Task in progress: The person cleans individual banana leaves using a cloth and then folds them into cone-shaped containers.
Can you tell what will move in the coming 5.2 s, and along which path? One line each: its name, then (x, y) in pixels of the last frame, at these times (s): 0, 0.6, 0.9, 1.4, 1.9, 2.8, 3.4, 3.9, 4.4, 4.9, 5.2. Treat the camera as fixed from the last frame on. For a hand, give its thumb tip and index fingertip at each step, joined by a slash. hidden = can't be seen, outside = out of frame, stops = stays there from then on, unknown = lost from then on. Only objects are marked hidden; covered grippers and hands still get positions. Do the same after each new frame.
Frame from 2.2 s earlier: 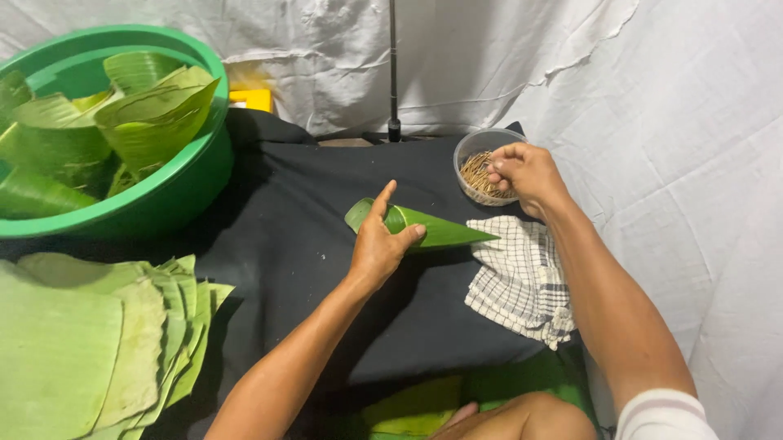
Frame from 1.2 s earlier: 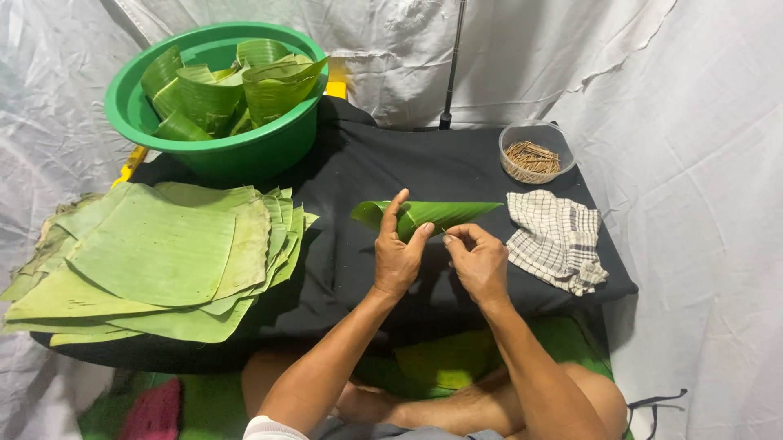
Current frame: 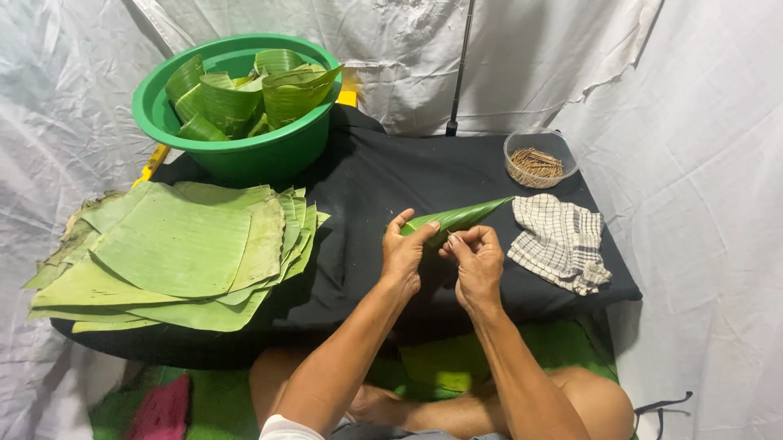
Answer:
banana leaf cone: (448, 220) (436, 226) (422, 223) (440, 193) (441, 208) (461, 225) (454, 244) (457, 256) (453, 268) (458, 284) (461, 291)
left hand: (431, 223)/(404, 210) (437, 231)/(409, 201) (440, 233)/(430, 181) (421, 224)/(386, 200) (442, 239)/(423, 213) (438, 284)/(430, 226) (439, 293)/(435, 234) (432, 300)/(434, 245) (428, 306)/(435, 255) (424, 314)/(439, 268) (423, 317)/(442, 276)
right hand: (452, 236)/(465, 236) (455, 239)/(471, 241) (456, 252)/(458, 227) (461, 248)/(464, 234) (444, 271)/(449, 255) (506, 222)/(493, 214) (488, 235)/(494, 234) (487, 236)/(491, 234) (486, 241)/(483, 240) (477, 261)/(470, 254) (475, 261)/(465, 261)

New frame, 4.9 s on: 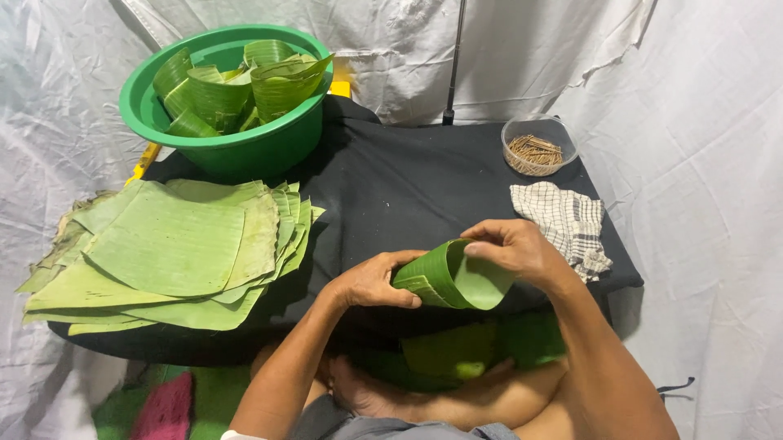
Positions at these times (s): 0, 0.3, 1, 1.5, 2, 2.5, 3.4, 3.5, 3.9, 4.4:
banana leaf cone: (453, 276) (456, 283) (465, 265) (464, 267) (464, 254) (459, 223) (383, 169) (357, 145) (178, 19) (170, 43)
left hand: (418, 308)/(434, 260) (417, 311)/(436, 269) (417, 285)/(429, 233) (421, 287)/(435, 240) (424, 291)/(428, 235) (430, 274)/(427, 230) (393, 219)/(365, 178) (373, 199)/(343, 157) (213, 79)/(173, 35) (208, 95)/(123, 15)
right hand: (471, 252)/(464, 245) (469, 253)/(459, 252) (480, 240)/(466, 241) (476, 244)/(459, 230) (467, 248)/(464, 231) (482, 207)/(476, 210) (397, 224)/(406, 185) (373, 207)/(382, 165) (242, 100)/(243, 51) (223, 95)/(220, 49)

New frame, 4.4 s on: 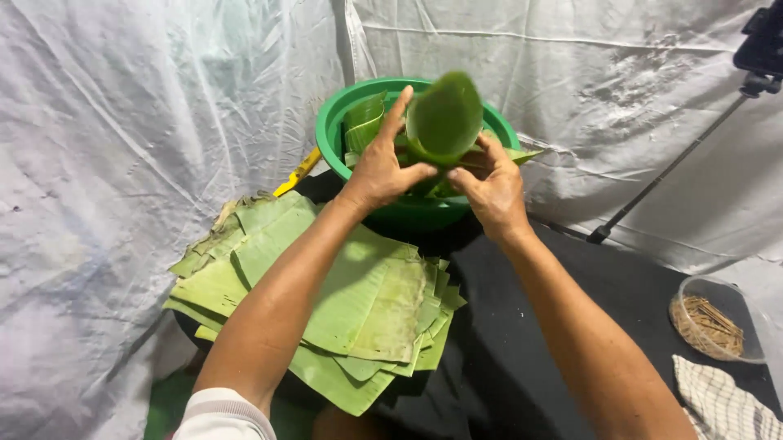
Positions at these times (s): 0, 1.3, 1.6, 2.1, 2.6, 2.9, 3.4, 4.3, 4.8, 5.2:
banana leaf cone: (443, 125) (442, 151) stops
flat banana leaf piece: (324, 271) (324, 271) (324, 271) (324, 271) (324, 271) (307, 250) (431, 279) (591, 381) (604, 393) (600, 393)
white checkered cloth: (724, 401) (724, 401) (724, 401) (724, 401) (724, 401) (724, 401) (724, 401) (688, 393) (692, 399) (736, 428)
left hand: (436, 171)/(406, 83) (393, 164)/(432, 117) (402, 168)/(422, 112) (357, 265)/(358, 228) (358, 316)/(371, 279) (348, 311)/(367, 276) (471, 395)/(457, 332) (523, 398)/(539, 386) (533, 422)/(534, 421) (528, 408)/(532, 371)
right hand: (448, 174)/(466, 131) (450, 192)/(455, 169) (460, 201)/(470, 172) (430, 288)/(423, 274) (422, 307)/(415, 289) (419, 310)/(414, 291) (475, 338)/(477, 329) (704, 425)/(730, 413) (748, 436)/(750, 433) outside

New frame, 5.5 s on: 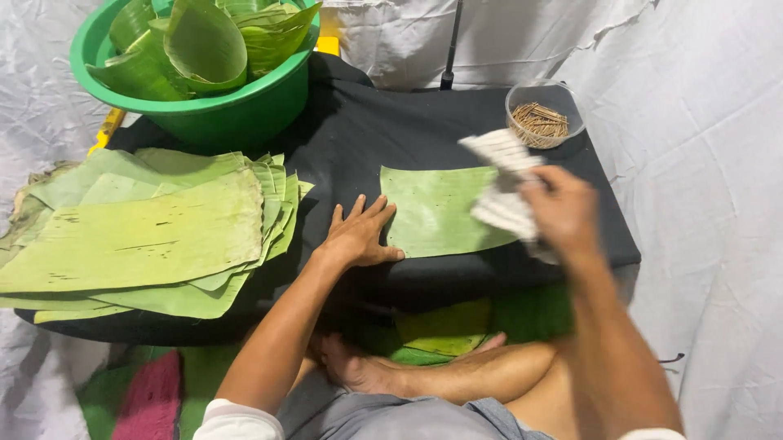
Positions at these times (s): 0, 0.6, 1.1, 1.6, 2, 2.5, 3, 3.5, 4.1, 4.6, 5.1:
flat banana leaf piece: (440, 213) (449, 209) (432, 210) (479, 203) (432, 208) (484, 196) (466, 198) (466, 198) (466, 198) (467, 199) (444, 208)
white checkered cloth: (510, 186) (452, 191) (485, 187) (413, 201) (483, 190) (438, 209) (457, 219) (457, 219) (457, 219) (460, 199) (520, 192)
right hand: (525, 193)/(524, 177) (429, 201)/(445, 177) (481, 191)/(484, 175) (404, 217)/(410, 192) (479, 196)/(485, 177) (439, 217)/(438, 199) (515, 155)/(526, 142) (534, 133)/(525, 129) (541, 146)/(527, 137) (415, 232)/(425, 205) (491, 198)/(492, 184)

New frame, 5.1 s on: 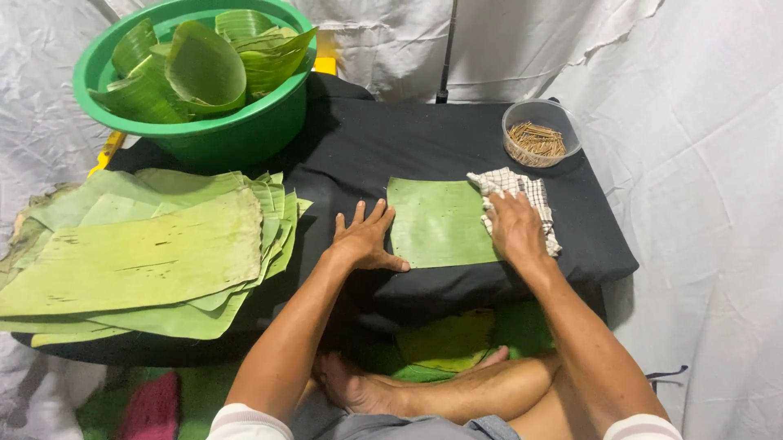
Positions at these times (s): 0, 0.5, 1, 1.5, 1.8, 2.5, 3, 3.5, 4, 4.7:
flat banana leaf piece: (443, 222) (481, 216) (436, 224) (455, 224) (446, 221) (447, 158) (439, 205) (437, 208) (422, 212) (428, 207)
white checkered cloth: (516, 204) (426, 200) (501, 199) (559, 207) (571, 228) (571, 228) (571, 228) (551, 211) (432, 198) (481, 186)
left hand: (409, 269)/(390, 210) (410, 268)/(391, 212) (410, 270)/(390, 212) (406, 269)/(388, 213) (390, 202)/(383, 169) (379, 139)/(389, 128) (384, 243)/(392, 231) (395, 247)/(391, 233) (390, 234)/(381, 208) (392, 235)/(382, 206)
right hand: (489, 211)/(489, 197) (396, 215)/(396, 198) (466, 206)/(473, 188) (540, 211)/(541, 196) (492, 194)/(494, 166) (521, 140)/(512, 130) (496, 240)/(491, 235) (556, 212)/(560, 199) (444, 201)/(444, 185) (486, 201)/(485, 185)

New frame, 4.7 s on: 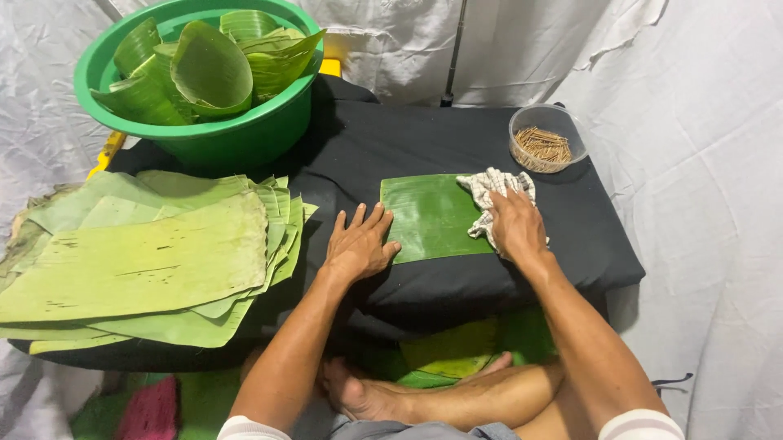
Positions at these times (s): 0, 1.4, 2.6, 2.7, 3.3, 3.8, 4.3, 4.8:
flat banana leaf piece: (434, 216) (458, 218) (442, 218) (438, 220) (454, 199) (441, 210) (431, 226) (425, 233)
white checkered cloth: (495, 202) (434, 194) (615, 251) stops
left hand: (397, 245)/(386, 214) (393, 248)/(384, 217) (392, 210)/(387, 176) (392, 212)/(387, 173) (391, 189)/(397, 157) (375, 224)/(387, 227) (401, 238)/(373, 216) (376, 240)/(361, 199)
right hand: (492, 210)/(491, 194) (416, 208)/(413, 191) (489, 195)/(499, 179) (491, 191)/(502, 178) (527, 181)/(531, 164) (508, 247)/(504, 237) (447, 294)/(441, 288) (489, 248)/(493, 234)

